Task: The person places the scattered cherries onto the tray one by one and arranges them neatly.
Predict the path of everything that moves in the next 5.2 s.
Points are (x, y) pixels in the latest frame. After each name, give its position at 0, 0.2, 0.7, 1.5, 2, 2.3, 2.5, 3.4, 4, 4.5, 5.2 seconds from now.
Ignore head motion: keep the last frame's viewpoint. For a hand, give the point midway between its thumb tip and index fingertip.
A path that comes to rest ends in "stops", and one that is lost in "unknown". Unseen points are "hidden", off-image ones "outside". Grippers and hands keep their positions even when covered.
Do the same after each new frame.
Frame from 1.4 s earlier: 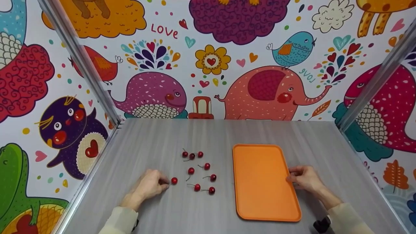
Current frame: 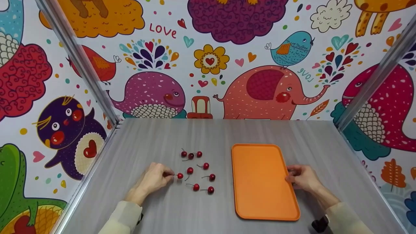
red cherry with stem: (180, 176) (183, 173) (191, 168) (202, 158) (212, 154) (219, 153) (222, 152) (239, 153) (242, 155) stops
left hand: (173, 179) (177, 176) (185, 171) (196, 161) (206, 157) (213, 156) (217, 156) (234, 157) (237, 158) stops

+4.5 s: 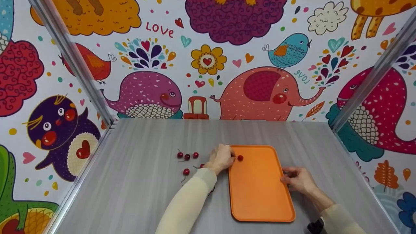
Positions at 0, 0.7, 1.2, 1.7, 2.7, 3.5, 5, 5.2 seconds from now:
left hand: (235, 160) (234, 160) (233, 161) (234, 162) (231, 158) (217, 159) (183, 178) (182, 182)

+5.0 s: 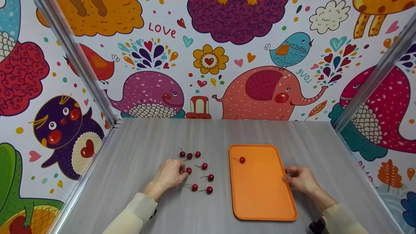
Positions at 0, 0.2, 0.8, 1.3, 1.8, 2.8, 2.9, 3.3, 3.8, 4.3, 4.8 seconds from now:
red cherry with stem: (188, 171) (188, 171) (190, 172) (191, 173) (188, 173) (195, 167) (197, 165) (204, 161) (213, 157) (221, 155) (231, 154)
left hand: (186, 177) (185, 180) (186, 181) (187, 178) (182, 178) (190, 172) (191, 170) (198, 167) (208, 161) (216, 160) (226, 158)

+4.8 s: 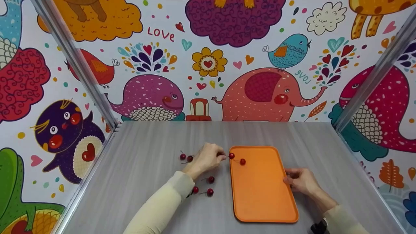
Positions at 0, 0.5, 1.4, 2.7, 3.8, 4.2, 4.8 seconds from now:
red cherry with stem: (231, 156) (241, 155) (257, 160) stops
left hand: (226, 160) (236, 158) (254, 163) (250, 163) (249, 163) (250, 163) (254, 160)

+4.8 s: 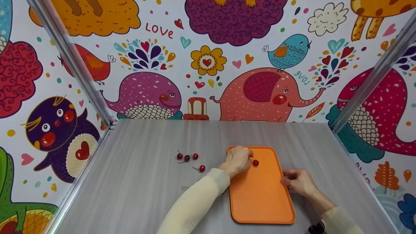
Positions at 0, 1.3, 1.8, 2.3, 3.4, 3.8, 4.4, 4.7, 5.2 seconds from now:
red cherry with stem: (202, 168) (202, 168) (202, 168) (202, 168) (199, 167) (200, 167) (209, 162) (212, 160) (223, 158)
left hand: (252, 160) (208, 160) (194, 170) (198, 172) (192, 173) (193, 171) (202, 167) (207, 165) (216, 163)

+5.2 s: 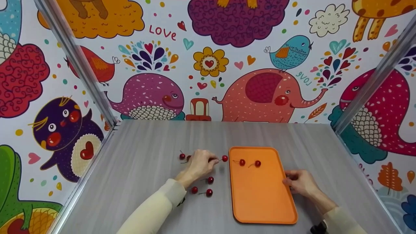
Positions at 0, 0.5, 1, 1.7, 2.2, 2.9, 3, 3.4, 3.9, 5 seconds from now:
red cherry with stem: (225, 158) (234, 158) (247, 156) (260, 159) (266, 161) (271, 163) (272, 164) stops
left hand: (218, 163) (228, 162) (240, 161) (254, 162) (261, 165) (268, 168) stops

